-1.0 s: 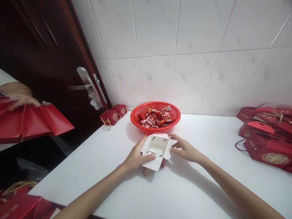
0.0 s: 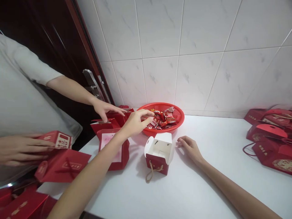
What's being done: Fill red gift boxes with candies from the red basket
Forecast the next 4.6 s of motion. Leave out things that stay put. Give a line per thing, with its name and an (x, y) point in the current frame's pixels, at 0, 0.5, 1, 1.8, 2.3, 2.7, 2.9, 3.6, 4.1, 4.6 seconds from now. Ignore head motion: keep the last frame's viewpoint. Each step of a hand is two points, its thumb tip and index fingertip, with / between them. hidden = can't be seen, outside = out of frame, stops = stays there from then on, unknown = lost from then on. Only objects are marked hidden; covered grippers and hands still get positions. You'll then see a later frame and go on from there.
handful of red wrapped candies: hidden hidden hidden (170, 111) (176, 112) stops
left hand: (152, 118)/(154, 116) (155, 121)/(157, 118) (155, 125)/(156, 121) (163, 111)/(171, 109) (160, 123)/(158, 121) (157, 115)/(155, 116) (161, 117)/(158, 117) (174, 110)/(171, 109) (174, 114)/(170, 114) (172, 114)/(169, 113)
right hand: (179, 137)/(179, 142) (179, 138)/(179, 142) (179, 140)/(178, 142) (171, 107)/(171, 108) (175, 109)/(177, 111) (176, 108)/(177, 109) (176, 108)/(176, 110) (171, 109)/(171, 107) (173, 109)/(173, 108) (173, 109)/(174, 107)

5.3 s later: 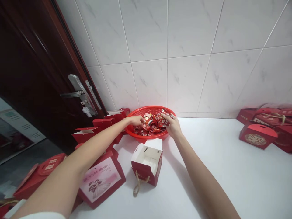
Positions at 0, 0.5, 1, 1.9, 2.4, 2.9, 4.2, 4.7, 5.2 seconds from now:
left hand: (144, 131)/(142, 127) (149, 121)/(144, 120) (144, 128)/(142, 128) (144, 130)/(143, 128) (144, 133)/(142, 131) (151, 125)/(152, 120) (147, 130)/(149, 126) (148, 126)/(151, 121) (149, 120)/(152, 116)

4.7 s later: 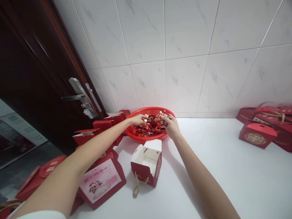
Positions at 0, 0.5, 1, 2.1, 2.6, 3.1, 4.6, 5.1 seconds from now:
handful of red wrapped candies: (164, 119) (163, 118) (163, 118) (162, 119) (162, 119) (162, 119) (160, 121) (151, 139)
left hand: (148, 127)/(151, 122) (148, 121)/(151, 117) (158, 114)/(158, 110) (150, 136)/(146, 136) (154, 121)/(145, 123) (153, 122)/(148, 124) (145, 122)/(150, 114) (142, 156)/(135, 160)
right hand: (160, 115)/(162, 114) (160, 115)/(162, 113) (159, 117)/(161, 114) (160, 116)/(161, 114) (160, 116)/(161, 114) (160, 116)/(161, 114) (155, 119)/(156, 115) (149, 143)/(146, 135)

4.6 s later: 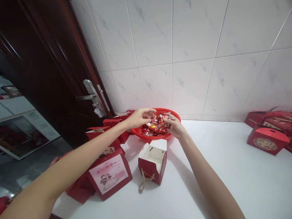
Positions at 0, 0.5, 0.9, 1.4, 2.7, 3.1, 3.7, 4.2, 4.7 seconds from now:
red gift box with rope handles: (153, 163) (152, 166) (151, 171) (152, 173) (162, 172) (173, 171) (175, 173) (177, 175) (176, 175)
handful of red wrapped candies: (166, 121) (157, 138) (150, 165) (151, 170) hidden hidden hidden hidden hidden
left hand: (152, 121)/(157, 114) (149, 153)/(142, 156) (137, 183)/(141, 165) (137, 185)/(148, 162) (158, 171)/(159, 147) (167, 165)/(169, 151) (169, 171)/(172, 160) (168, 171)/(173, 163) (160, 165)/(162, 155)
right hand: (162, 119)/(162, 115) (156, 140)/(153, 134) (149, 159)/(145, 159) (156, 155)/(152, 154) (177, 176)/(173, 174) (177, 165)/(177, 157) (180, 162)/(176, 151) (183, 159)/(184, 156) (177, 167)/(177, 162)

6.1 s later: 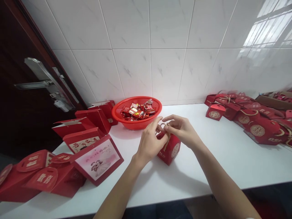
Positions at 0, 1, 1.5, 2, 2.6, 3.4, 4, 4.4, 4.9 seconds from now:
red gift box with rope handles: (168, 146) (224, 124) stops
red gift box with pink picture panel: (98, 160) (98, 160) (98, 160) (98, 160) (109, 157) (133, 139) (148, 140) (141, 135) (140, 143)
left hand: (166, 133)/(164, 118) (157, 161)/(161, 155) (139, 167)/(144, 162) (81, 170)/(83, 160) (94, 153)/(94, 144) (144, 139)/(145, 135) (132, 129)/(136, 129) (131, 136)/(132, 136) (130, 150)/(140, 135)
right hand: (163, 127)/(163, 123) (223, 107)/(225, 106) unknown

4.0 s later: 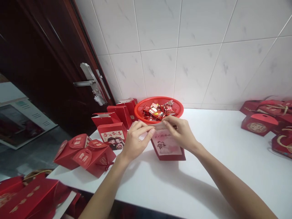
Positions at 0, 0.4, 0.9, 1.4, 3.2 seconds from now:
red gift box with pink picture panel: (167, 144) (161, 136) (159, 144) (161, 145) (177, 119)
left hand: (153, 129)/(156, 129) (151, 135)/(152, 136) (149, 150)/(159, 136) (144, 149)/(158, 136) (181, 138)/(162, 117)
right hand: (164, 121)/(162, 127) (162, 122)/(160, 127) (158, 132)/(157, 132) (171, 138)/(160, 130) (181, 111)/(174, 112)

